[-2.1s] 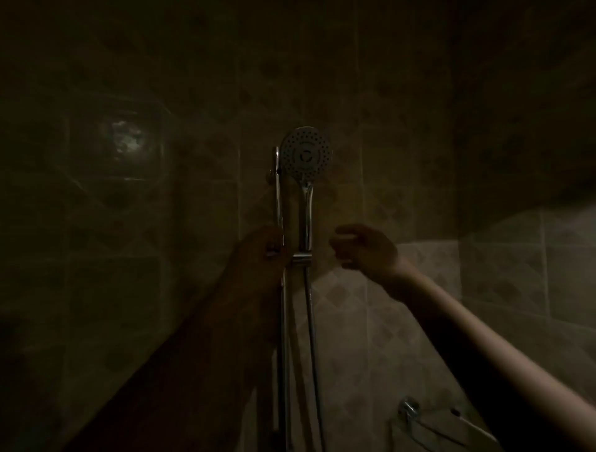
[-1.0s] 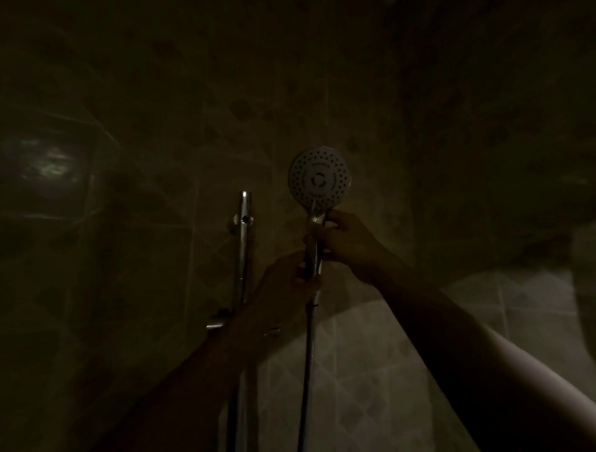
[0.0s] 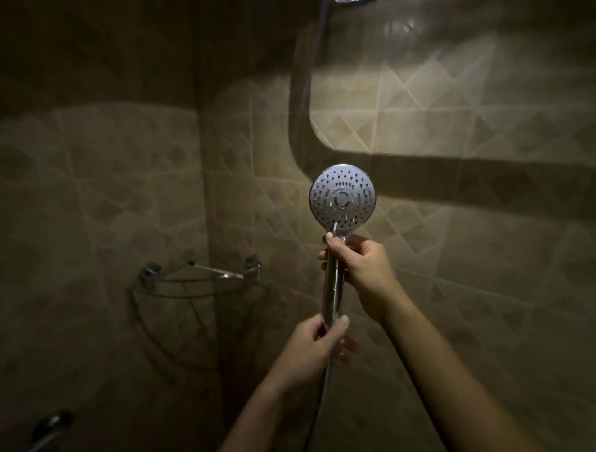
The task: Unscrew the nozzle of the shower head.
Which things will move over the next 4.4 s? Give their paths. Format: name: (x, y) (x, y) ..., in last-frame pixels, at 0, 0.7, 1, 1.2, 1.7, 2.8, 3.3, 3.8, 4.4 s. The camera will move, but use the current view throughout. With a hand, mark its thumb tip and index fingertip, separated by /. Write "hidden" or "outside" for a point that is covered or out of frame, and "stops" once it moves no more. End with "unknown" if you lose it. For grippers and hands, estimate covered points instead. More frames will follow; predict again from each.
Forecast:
chrome handheld shower head: (339, 227) (396, 349) (399, 352) (386, 350) (389, 352) (369, 324) (381, 328) (390, 326) (380, 328)
flexible metal shower hose: (320, 403) outside outside outside outside outside outside outside outside
left hand: (347, 320)/(352, 335) outside outside outside outside (394, 425)/(383, 422) (392, 425)/(385, 426) (397, 429)/(391, 430) (397, 433)/(392, 438)
right hand: (328, 238)/(323, 244) (367, 346)/(373, 370) (367, 350)/(385, 386) (360, 357)/(354, 375) (369, 375)/(367, 369) (362, 373)/(364, 357) (361, 369)/(366, 361) (368, 364)/(375, 370) (368, 363)/(373, 352)

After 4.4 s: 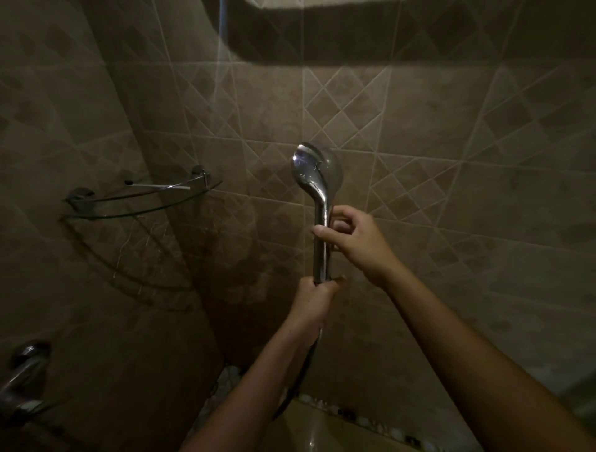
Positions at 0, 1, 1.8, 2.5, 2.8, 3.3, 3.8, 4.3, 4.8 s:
chrome handheld shower head: (320, 192) (325, 191) (329, 195) (323, 199) (322, 198) (336, 203) stops
left hand: (344, 280)/(341, 286) (348, 276)/(340, 281) (352, 280)/(337, 284) (347, 285)/(342, 289) (351, 283)/(343, 285) (350, 289)/(352, 296) (352, 291)/(345, 296) (354, 290)/(341, 293) (362, 286)/(350, 289)
right hand: (314, 228)/(319, 220) (311, 230)/(323, 218) (314, 234)/(322, 232) (321, 244)/(320, 236) (317, 243)/(322, 235) (321, 248)/(325, 233) (314, 249)/(329, 236) (314, 246)/(327, 233) (321, 243)/(330, 229)

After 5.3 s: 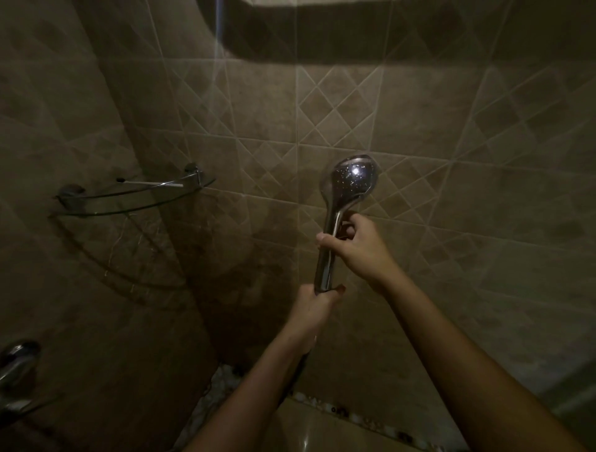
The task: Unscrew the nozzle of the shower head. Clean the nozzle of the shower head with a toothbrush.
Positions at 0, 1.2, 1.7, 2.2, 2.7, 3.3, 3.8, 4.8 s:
chrome handheld shower head: (340, 203) (319, 196) (329, 198) (331, 210) (317, 280) (311, 370) (312, 414) (284, 333)
flexible metal shower hose: (293, 382) (300, 380) (295, 379) (197, 333) (226, 353) (238, 425) (249, 449) (131, 436)
left hand: (345, 288)/(341, 294) (346, 280)/(338, 283) (345, 284)/(336, 285) (321, 294)/(322, 300) (290, 343)/(288, 352) (290, 420)/(283, 428) (300, 442)/(293, 445) (288, 376)/(287, 369)
right hand: (317, 237)/(326, 230) (319, 240)/(319, 221) (316, 238)/(321, 227) (314, 238)/(312, 225) (305, 300)/(310, 292) (303, 388)/(308, 381) (309, 431)/(310, 427) (281, 355)/(288, 350)

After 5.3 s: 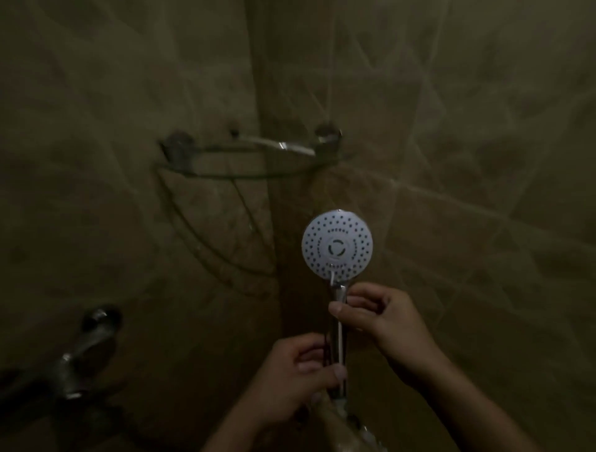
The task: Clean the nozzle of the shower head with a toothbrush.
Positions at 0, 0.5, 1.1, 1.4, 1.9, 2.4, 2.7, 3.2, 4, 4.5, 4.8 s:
chrome handheld shower head: (338, 275) (138, 88) (120, 93) (155, 118) (234, 179) (469, 297) (553, 374) (567, 423) outside outside outside
white toothbrush with dark bristles: (275, 144) (275, 144) (255, 132) (264, 118) (292, 76) (528, 277) (577, 372) outside outside outside outside
left hand: (347, 379)/(349, 353) (179, 220)/(186, 208) (137, 199)/(146, 189) (159, 222)/(173, 204) (248, 302)/(249, 238) (449, 356)/(464, 372) (545, 446)/outside outside outside outside outside
right hand: (333, 309)/(337, 308) (166, 129)/(159, 112) (269, 141)/(275, 144) (273, 122)/(272, 124) (315, 100)/(294, 124) (572, 300)/(554, 328) outside outside outside outside outside

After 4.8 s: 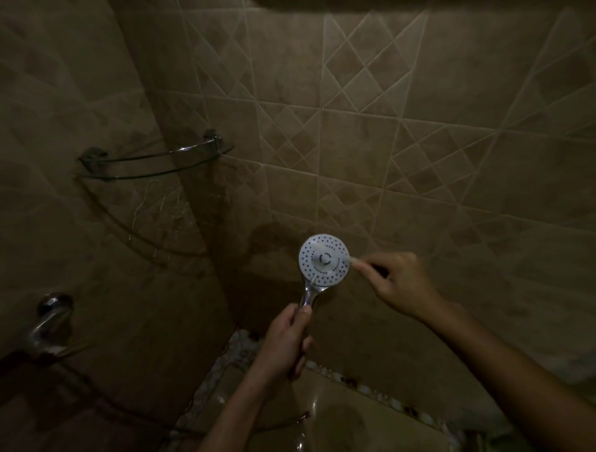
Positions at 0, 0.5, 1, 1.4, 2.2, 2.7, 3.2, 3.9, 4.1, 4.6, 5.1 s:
white toothbrush with dark bristles: (349, 259) (348, 271) (366, 249) (354, 271) (353, 282) (382, 246) (352, 291) (363, 270) (355, 287) (366, 262) (342, 295)
left hand: (310, 306)/(309, 326) (312, 307)/(309, 328) (313, 305)/(311, 327) (312, 307)/(311, 328) (310, 308)/(311, 326) (311, 311)/(311, 331) (311, 309)/(315, 328) (304, 308)/(313, 319) (300, 311)/(310, 322) stops
right hand: (355, 264)/(354, 268) (356, 275)/(355, 281) (375, 261)/(372, 261) (363, 278)/(360, 283) (362, 291)/(363, 300) (389, 257)/(386, 262) (366, 297)/(370, 306) (374, 280)/(375, 289) (369, 292)/(373, 303) (378, 275)/(377, 285) (359, 299)/(362, 308)

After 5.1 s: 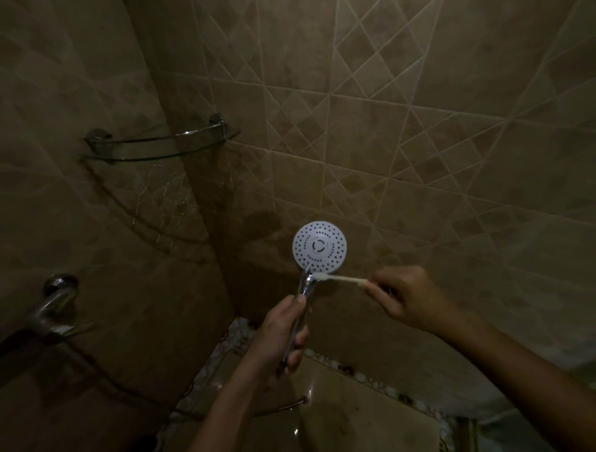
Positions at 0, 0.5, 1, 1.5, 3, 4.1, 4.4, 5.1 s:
chrome handheld shower head: (314, 268) (316, 267) (311, 264) (305, 264) (269, 263) (130, 166) (128, 169) (156, 170)
white toothbrush with dark bristles: (347, 279) (361, 239) (353, 238) (323, 263) (276, 251) (162, 128) (162, 130) (140, 119)
left hand: (304, 295)/(310, 315) (309, 294)/(312, 315) (304, 292)/(307, 310) (296, 290)/(297, 312) (258, 288)/(256, 304) (126, 189)/(148, 202) (125, 193)/(142, 206) (155, 195)/(176, 205)
right hand: (364, 283)/(367, 292) (372, 250)/(371, 258) (365, 246)/(367, 255) (340, 267)/(346, 275) (293, 255)/(302, 267) (174, 129)/(177, 130) (177, 133)/(181, 133) (188, 144)/(185, 148)

